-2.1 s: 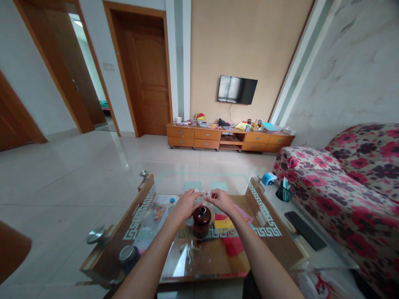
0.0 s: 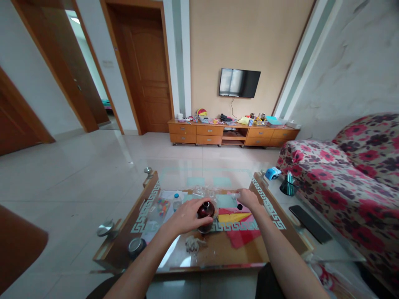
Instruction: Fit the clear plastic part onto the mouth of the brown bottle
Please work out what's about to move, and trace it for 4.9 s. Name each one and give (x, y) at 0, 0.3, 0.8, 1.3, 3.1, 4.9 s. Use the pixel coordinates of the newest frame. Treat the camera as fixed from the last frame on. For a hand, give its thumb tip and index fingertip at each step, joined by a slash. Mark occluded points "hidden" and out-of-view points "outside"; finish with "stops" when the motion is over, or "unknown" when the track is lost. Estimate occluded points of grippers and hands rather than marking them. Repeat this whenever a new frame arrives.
left hand: (212, 221)/(213, 201) (209, 227)/(212, 201) (207, 229)/(211, 201) (207, 230)/(211, 200) unknown
right hand: (237, 197)/(237, 195) (238, 197)/(237, 193) (231, 188)/(228, 180) (218, 197)/(219, 187) (224, 201)/(223, 183) (226, 197)/(223, 185)

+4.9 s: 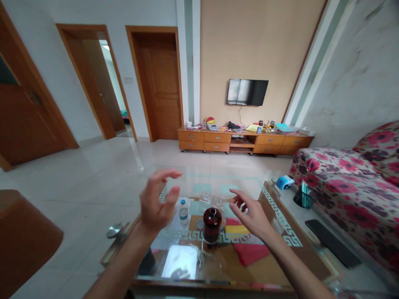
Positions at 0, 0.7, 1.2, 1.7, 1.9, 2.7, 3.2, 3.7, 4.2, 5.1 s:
brown bottle: (212, 224) (213, 221) (212, 223) (206, 214) (189, 207) (214, 209) (240, 196) (236, 200) (230, 209) (230, 210)
clear plastic bottle: (216, 205) (216, 205) (216, 205) (220, 212) (216, 213) (218, 216) (219, 217) (218, 220) (215, 222) (211, 218)
right hand: (233, 202)/(231, 190) (214, 220)/(211, 208) (226, 204)/(225, 192) (222, 215)/(222, 197) (221, 223)/(221, 200) (212, 228)/(218, 193) (235, 208)/(243, 182) (233, 212)/(241, 185) (233, 221)/(229, 197) (237, 221)/(228, 199)

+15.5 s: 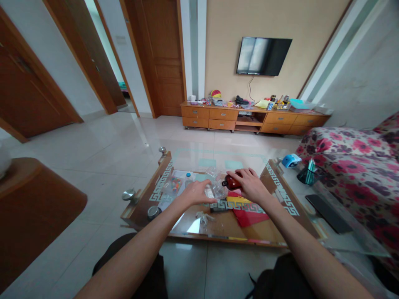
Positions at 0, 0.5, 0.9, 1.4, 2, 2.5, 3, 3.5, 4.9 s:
brown bottle: (233, 182) (232, 181) (232, 182) (232, 181) (230, 182) (230, 181) (229, 182) (229, 182) (224, 183)
clear plastic bottle: (216, 191) (215, 191) (215, 191) (214, 191) (214, 191) (213, 192) (213, 192) (212, 192) (208, 194)
left hand: (217, 202)/(211, 186) (216, 202)/(210, 187) (215, 202)/(209, 186) (214, 202)/(209, 186) (214, 204)/(208, 186) (213, 203)/(208, 186) (213, 204)/(207, 187) (213, 204)/(205, 188) (210, 206)/(201, 190)
right hand: (240, 186)/(229, 173) (240, 186)/(228, 172) (239, 187)/(227, 172) (239, 186)/(226, 172) (238, 186)/(226, 172) (238, 186)/(226, 172) (238, 187)/(226, 172) (237, 187)/(225, 172) (232, 189)/(219, 173)

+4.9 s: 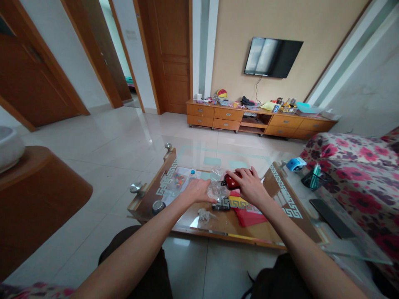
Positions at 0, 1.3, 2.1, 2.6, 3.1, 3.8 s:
right hand: (240, 187)/(228, 172) (240, 189)/(228, 172) (232, 193)/(231, 174) (241, 189)/(230, 171) (240, 187)/(229, 171) (241, 186)/(227, 170)

